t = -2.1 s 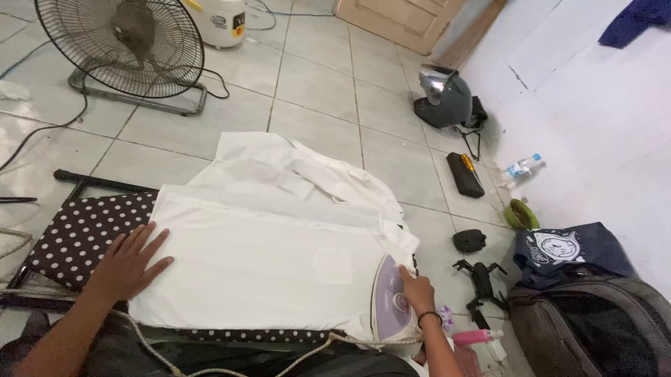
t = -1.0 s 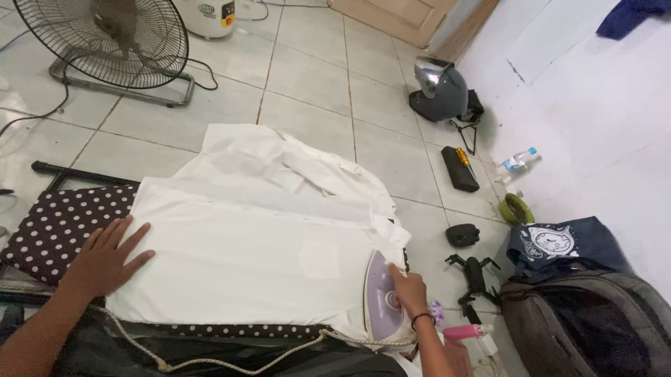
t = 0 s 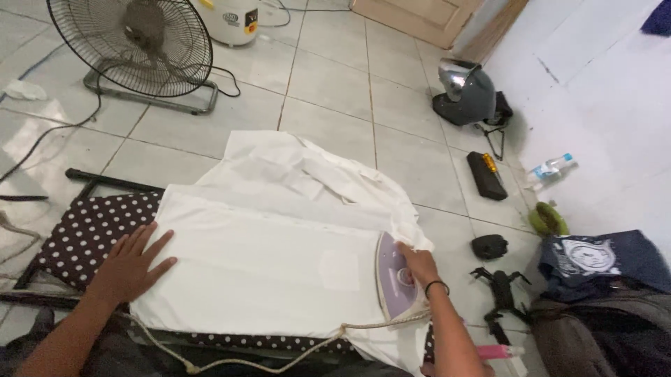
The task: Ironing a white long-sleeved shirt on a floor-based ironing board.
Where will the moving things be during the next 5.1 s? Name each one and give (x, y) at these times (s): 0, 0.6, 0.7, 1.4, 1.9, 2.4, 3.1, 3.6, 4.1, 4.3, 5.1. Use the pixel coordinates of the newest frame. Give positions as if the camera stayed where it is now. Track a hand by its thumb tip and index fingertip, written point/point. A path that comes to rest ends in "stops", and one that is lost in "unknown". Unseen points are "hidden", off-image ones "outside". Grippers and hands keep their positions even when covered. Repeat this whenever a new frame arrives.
purple and white clothes iron: (399, 279) (379, 312) (372, 315) (293, 318) (281, 326) (271, 338) (192, 326) (230, 325) (296, 307) (324, 299) (361, 264)
left hand: (170, 263)/(170, 231) (171, 268)/(168, 235) (172, 267)/(169, 235) (173, 267)/(170, 234) (169, 267)/(165, 235) (173, 268)/(168, 236) (173, 267)/(169, 236) (171, 266)/(168, 234) (173, 266)/(168, 234) (170, 262)/(170, 234) (185, 253)/(182, 223)
right hand: (399, 244)/(407, 269) (372, 281)/(387, 303) (361, 286)/(378, 301) (273, 313)/(303, 316) (258, 322)/(282, 319) (251, 334)/(285, 335) (155, 333)/(196, 327) (195, 322)/(233, 313) (278, 285)/(297, 296) (314, 270)/(325, 287) (361, 224)/(368, 252)

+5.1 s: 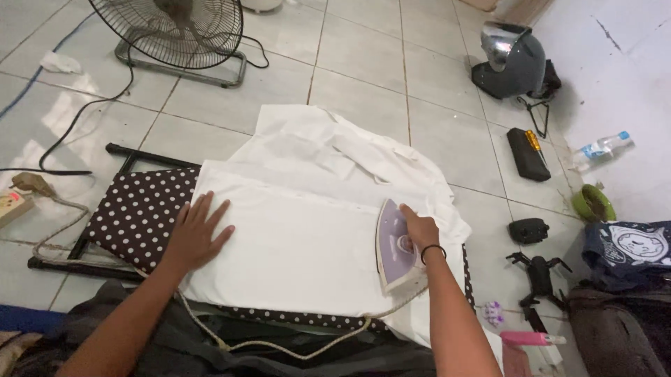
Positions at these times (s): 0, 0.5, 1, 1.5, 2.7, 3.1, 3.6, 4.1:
purple and white clothes iron: (401, 247) (389, 284) (369, 259) (410, 266) (440, 292) (379, 273) (373, 261) (387, 281)
left hand: (230, 230)/(225, 200) (224, 231)/(217, 203) (224, 231)/(221, 201) (221, 234)/(215, 201) (213, 236)/(207, 202) (217, 233)/(208, 203) (217, 231)/(207, 201) (212, 218)/(204, 198)
right hand: (402, 207)/(408, 236) (392, 243)/(394, 268) (371, 215)/(372, 240) (418, 226)/(428, 244) (442, 254)/(453, 281) (371, 231)/(384, 258) (370, 218)/(384, 238) (385, 238)/(398, 260)

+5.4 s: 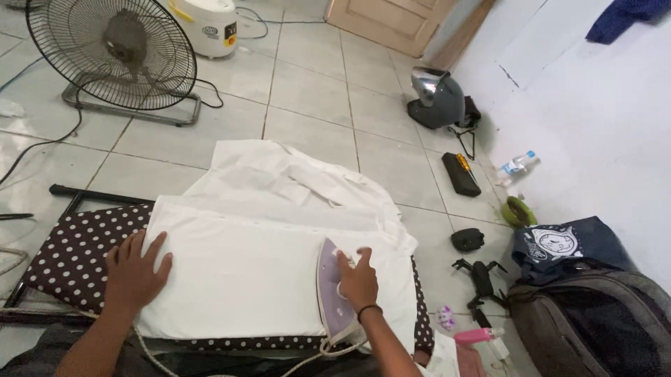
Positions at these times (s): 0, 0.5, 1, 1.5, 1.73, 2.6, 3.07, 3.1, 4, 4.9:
purple and white clothes iron: (338, 290) (332, 283) (331, 270) (331, 283) (331, 283) (331, 274) (333, 278) (334, 278) (344, 285) (366, 284)
right hand: (339, 254)/(356, 255) (337, 266)/(343, 241) (336, 249)/(343, 226) (335, 264)/(348, 240) (336, 262)/(348, 238) (336, 252)/(347, 235) (339, 247)/(346, 247) (340, 245)/(347, 250) (353, 243)/(348, 263) (382, 246)/(373, 270)

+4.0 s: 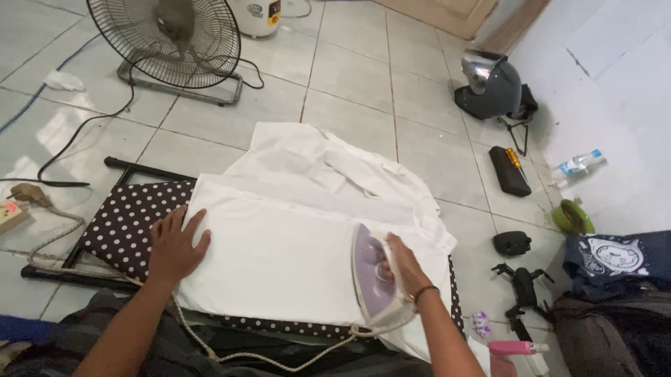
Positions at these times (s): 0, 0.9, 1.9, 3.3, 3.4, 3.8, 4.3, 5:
purple and white clothes iron: (377, 275) (400, 277) (415, 273) (424, 279) (423, 284) (415, 297) (406, 263) (379, 285)
right hand: (390, 234)/(383, 254) (420, 240)/(408, 264) (431, 236)/(428, 261) (423, 248)/(437, 264) (421, 255)/(434, 272) (406, 276)/(420, 290) (398, 234)/(413, 251) (367, 263)/(378, 271)

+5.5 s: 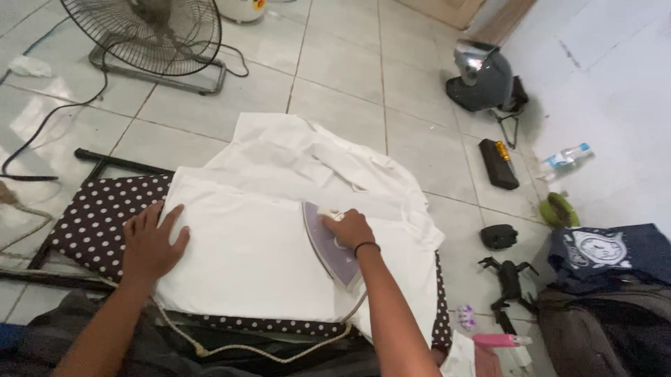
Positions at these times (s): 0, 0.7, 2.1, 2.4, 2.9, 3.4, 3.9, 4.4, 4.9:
purple and white clothes iron: (331, 243) (399, 278) (405, 278) (404, 282) (409, 277) (404, 272) (408, 278) (408, 276) (420, 284)
right hand: (321, 221)/(344, 226) (399, 247)/(421, 260) (406, 250)/(423, 264) (397, 258)/(415, 271) (411, 246)/(417, 261) (405, 244)/(421, 252) (407, 246)/(416, 263) (406, 247)/(413, 259) (419, 255)/(432, 262)

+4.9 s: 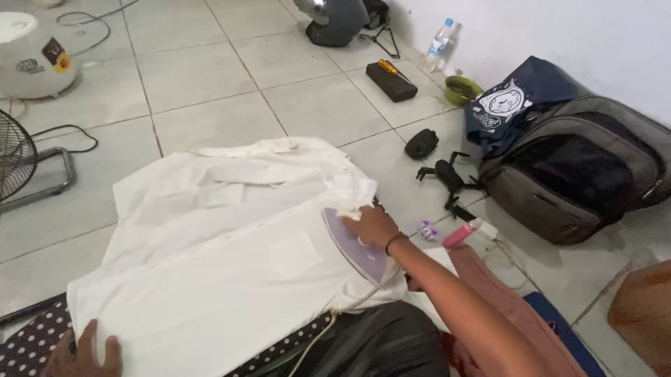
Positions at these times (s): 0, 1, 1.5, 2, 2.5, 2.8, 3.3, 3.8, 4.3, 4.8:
purple and white clothes iron: (360, 244) (370, 261) (371, 231) (373, 228) (372, 225) (370, 224) (367, 227) (365, 225) (364, 228) (302, 284)
left hand: (115, 335)/(94, 328) (115, 338)/(93, 325) (110, 338)/(89, 327) (109, 335)/(87, 324) (110, 339)/(88, 326) (107, 339)/(84, 326) (108, 327)/(85, 315) (107, 330)/(82, 317) (95, 337)/(73, 318) (82, 344)/(56, 324)
right hand: (342, 220)/(361, 217) (350, 239)/(370, 239) (357, 204)/(373, 209) (360, 200)/(380, 201) (359, 198)/(377, 204) (363, 193)/(383, 199) (356, 196)/(375, 203) (351, 199)/(374, 199) (342, 201)/(361, 206) (282, 275)/(298, 261)

